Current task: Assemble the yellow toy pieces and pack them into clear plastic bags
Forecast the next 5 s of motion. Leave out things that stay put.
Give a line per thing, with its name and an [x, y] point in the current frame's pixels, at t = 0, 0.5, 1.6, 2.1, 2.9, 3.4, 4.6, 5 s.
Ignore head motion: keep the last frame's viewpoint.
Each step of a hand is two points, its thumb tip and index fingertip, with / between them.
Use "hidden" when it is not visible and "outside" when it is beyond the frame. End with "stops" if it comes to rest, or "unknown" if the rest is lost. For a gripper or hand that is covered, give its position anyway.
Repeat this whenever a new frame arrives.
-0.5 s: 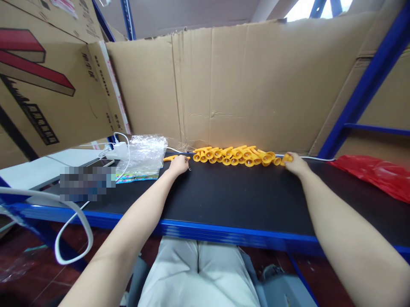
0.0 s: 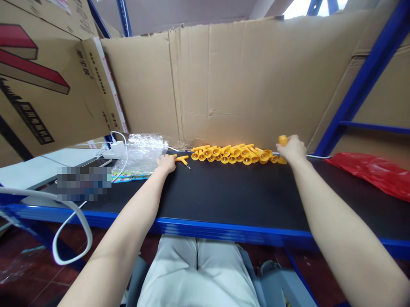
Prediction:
yellow T-handle with metal spiral: [171, 158] [175, 162] [193, 158] [198, 160] [202, 160] stops
yellow plastic sleeve: [283, 141] [256, 139] [226, 165] [221, 163] [219, 161] stops
left hand: [175, 165]/[176, 157] [172, 163]/[175, 159] [195, 160]/[195, 157] [197, 161]/[197, 159] [203, 163]/[203, 160] [204, 163]/[200, 159] [199, 154]/[200, 158] [203, 155]/[201, 160]
right hand: [276, 145]/[287, 141] [253, 143]/[254, 137] [227, 169]/[227, 163] [220, 166]/[221, 162] [220, 165]/[219, 158] [222, 155]/[223, 166] [223, 153]/[224, 166] [222, 161]/[222, 162]

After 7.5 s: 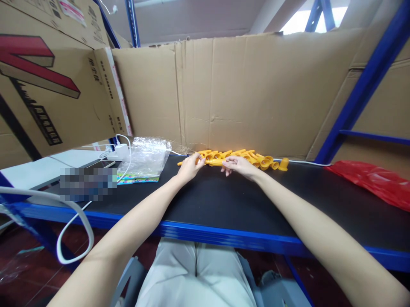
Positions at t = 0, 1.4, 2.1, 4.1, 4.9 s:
yellow T-handle with metal spiral: [204, 161] [201, 146] [200, 150] stops
yellow plastic sleeve: [217, 162] [202, 154] hidden hidden hidden
yellow T-handle with metal spiral: [181, 164] [181, 164] [181, 164] [188, 168] [191, 170]
yellow plastic sleeve: [284, 165] [284, 165] [284, 165] [284, 163] [294, 149]
left hand: [205, 159]/[203, 162] [182, 169]/[186, 163] [147, 148]/[134, 141] [183, 168]/[189, 166] [185, 169]/[189, 167]
right hand: [222, 163]/[223, 166] [202, 154]/[199, 151] [222, 161]/[222, 153] [281, 168]/[281, 163] [288, 153]/[293, 149]

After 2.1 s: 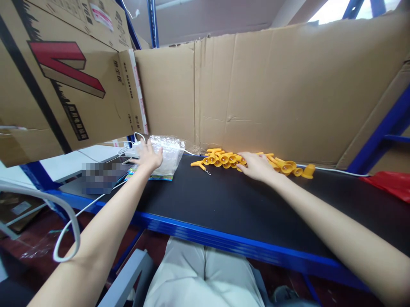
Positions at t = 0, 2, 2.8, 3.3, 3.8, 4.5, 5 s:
yellow T-handle with metal spiral: [200, 165] [204, 170] [207, 172] [213, 173] [219, 173] [224, 171] [226, 168]
yellow plastic sleeve: [309, 171] [310, 170] [324, 156] [249, 167] [239, 173] [236, 171] [238, 168]
left hand: [162, 147]/[150, 139] [196, 169]/[202, 167] [198, 170]/[202, 168] [202, 174]/[205, 171] [208, 174]/[210, 171] [214, 173]/[215, 167] [216, 171]/[216, 164]
right hand: [238, 164]/[237, 155] [305, 175]/[304, 170] [315, 160]/[322, 155] [251, 170]/[246, 164] [241, 176]/[236, 171] [238, 176]/[234, 166] [242, 171]/[239, 165]

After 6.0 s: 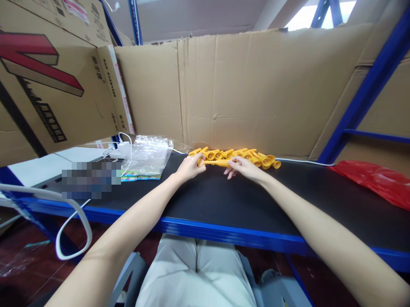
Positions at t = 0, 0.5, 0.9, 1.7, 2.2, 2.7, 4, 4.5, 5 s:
pile of yellow toy corkscrews: [234, 156] [234, 156] [234, 156] [234, 156] [234, 156] [234, 156] [233, 157] [241, 158] [254, 160]
left hand: [203, 167]/[205, 160] [206, 166]/[205, 159] [208, 163]/[205, 160] [208, 163]/[205, 160] [209, 163]/[206, 159] [211, 163]/[208, 156] [197, 153]/[198, 151] unknown
right hand: [227, 162]/[228, 164] [228, 167]/[227, 156] [228, 162]/[226, 164] [228, 167]/[227, 159] [227, 166]/[226, 160] [229, 157]/[226, 162] [228, 158]/[231, 141] [233, 158]/[234, 142] [237, 153]/[236, 142]

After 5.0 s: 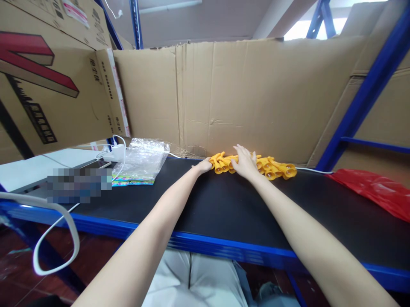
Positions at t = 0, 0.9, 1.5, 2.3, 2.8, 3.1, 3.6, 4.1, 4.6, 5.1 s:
clear plastic bag with colorful header: [142, 162] [141, 160] [180, 156] [178, 169] [179, 171] [179, 170] [179, 170] [189, 170] stops
assembled yellow toy corkscrew: hidden hidden hidden [222, 149] [217, 172] [218, 181] [216, 180] [210, 178] [204, 175] [206, 175]
left hand: [215, 164]/[216, 160] [163, 167]/[162, 157] [181, 168]/[195, 163] [199, 174]/[191, 176] [199, 183]/[193, 174] [199, 172]/[190, 172] [204, 174]/[199, 174] [211, 171]/[209, 173] [166, 163]/[165, 159] [169, 166]/[172, 163]
right hand: [234, 159]/[233, 147] [218, 171]/[220, 165] [215, 171]/[220, 164] [224, 156]/[228, 155] [229, 180]/[229, 178] [232, 186]/[228, 180] [231, 185]/[228, 179] [218, 182]/[217, 175] stops

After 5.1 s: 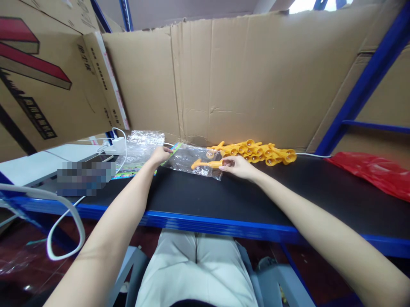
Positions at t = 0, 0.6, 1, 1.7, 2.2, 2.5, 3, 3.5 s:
clear plastic bag with colorful header: [193, 159] [204, 162] [211, 164] [214, 165] [214, 167] [203, 162] [191, 163] [187, 160]
assembled yellow toy corkscrew: [208, 164] [206, 165] [203, 166] [201, 166] [200, 168] [190, 164] [177, 165] [174, 165]
left hand: [170, 157]/[174, 154] [186, 160]/[187, 155] [189, 164]/[191, 158] [193, 163]/[195, 160] [194, 163]/[195, 157] [184, 158]/[186, 149] [171, 160]/[174, 154] [169, 159]/[170, 157]
right hand: [219, 168]/[219, 163] [223, 171]/[218, 164] [218, 169]/[216, 164] [217, 171]/[214, 166] [216, 173]/[212, 167] [219, 165]/[217, 162] [221, 147]/[219, 141] [213, 156]/[209, 152]

